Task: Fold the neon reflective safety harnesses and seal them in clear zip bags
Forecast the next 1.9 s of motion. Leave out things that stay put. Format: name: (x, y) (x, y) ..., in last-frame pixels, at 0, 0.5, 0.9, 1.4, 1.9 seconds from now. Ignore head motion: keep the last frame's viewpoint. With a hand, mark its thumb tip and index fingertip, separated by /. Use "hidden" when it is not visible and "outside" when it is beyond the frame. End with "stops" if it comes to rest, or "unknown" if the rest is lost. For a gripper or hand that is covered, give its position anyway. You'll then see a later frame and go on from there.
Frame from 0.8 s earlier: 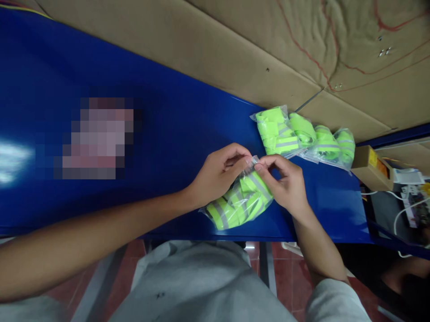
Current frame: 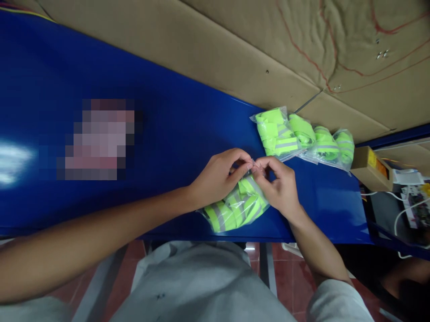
bagged neon reflective harness: (236, 204) (242, 170) (249, 161) (244, 132) (247, 123)
left hand: (251, 165)/(252, 167) (248, 143)/(257, 140) (207, 186)/(247, 185) (225, 153)/(230, 156) (204, 145)/(220, 135)
right hand: (253, 170)/(254, 173) (278, 171)/(274, 166) (271, 171)/(262, 171) (273, 154)/(271, 139) (268, 150)/(273, 132)

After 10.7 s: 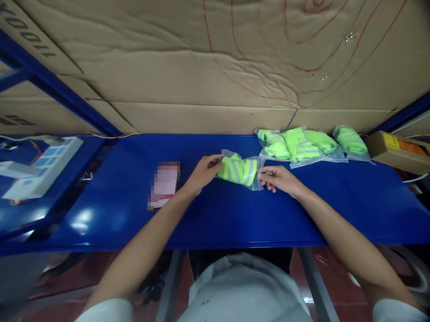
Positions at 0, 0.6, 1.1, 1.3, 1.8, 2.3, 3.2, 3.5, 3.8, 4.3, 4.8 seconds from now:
neon reflective safety harness: (239, 170) (240, 164) (241, 168) (244, 170) (258, 160) (265, 156) (239, 169) (240, 170) (240, 175) (237, 173) (234, 172)
clear zip bag: (241, 170) (241, 164) (243, 168) (246, 170) (235, 159) (223, 157) (196, 154) stops
left hand: (226, 165)/(225, 157) (225, 162)/(216, 160) (228, 163)/(218, 164) (233, 167)/(220, 167) (223, 158)/(209, 160) unknown
right hand: (255, 177)/(256, 179) (259, 175)/(257, 164) (257, 180)/(253, 166) (257, 176)/(254, 165) (267, 165)/(268, 154) (272, 160)/(276, 149) (252, 184)/(250, 173) (252, 185)/(249, 174) (252, 187)/(243, 179) stops

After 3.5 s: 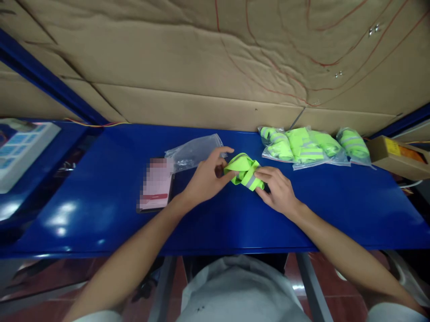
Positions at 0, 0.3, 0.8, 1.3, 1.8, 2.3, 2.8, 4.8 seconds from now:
neon reflective safety harness: (245, 171) (245, 177) (241, 174) (238, 173) (224, 153) (231, 187) (239, 199) (238, 227)
clear zip bag: (193, 152) (193, 152) (193, 152) (193, 152) (193, 152) (193, 152) (252, 154) hidden
left hand: (236, 170)/(235, 156) (232, 172)/(240, 165) (235, 167)/(234, 164) (231, 160)/(228, 167) (192, 128)/(203, 136) (228, 160)/(226, 166) (227, 172)/(240, 169) (243, 209)/(260, 192)
right hand: (255, 186)/(252, 175) (255, 188)/(246, 181) (256, 185)/(246, 181) (255, 185)/(245, 182) (263, 168)/(260, 164) (240, 216)/(234, 189) (257, 188)/(265, 162) unknown

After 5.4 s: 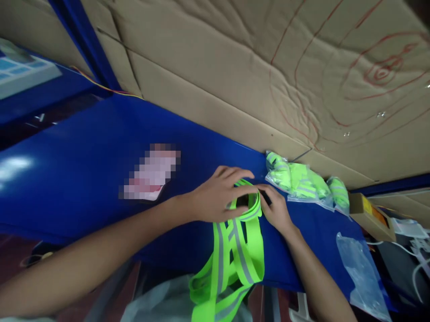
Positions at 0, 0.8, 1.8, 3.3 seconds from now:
neon reflective safety harness: (232, 250) (228, 255) (219, 255) (225, 258)
left hand: (244, 205)/(253, 191) (234, 196)/(249, 189) (232, 204)/(234, 195) (222, 199)/(231, 182)
right hand: (258, 193)/(253, 187) (268, 195)/(263, 181) (231, 221)/(239, 192) (254, 207)/(256, 189)

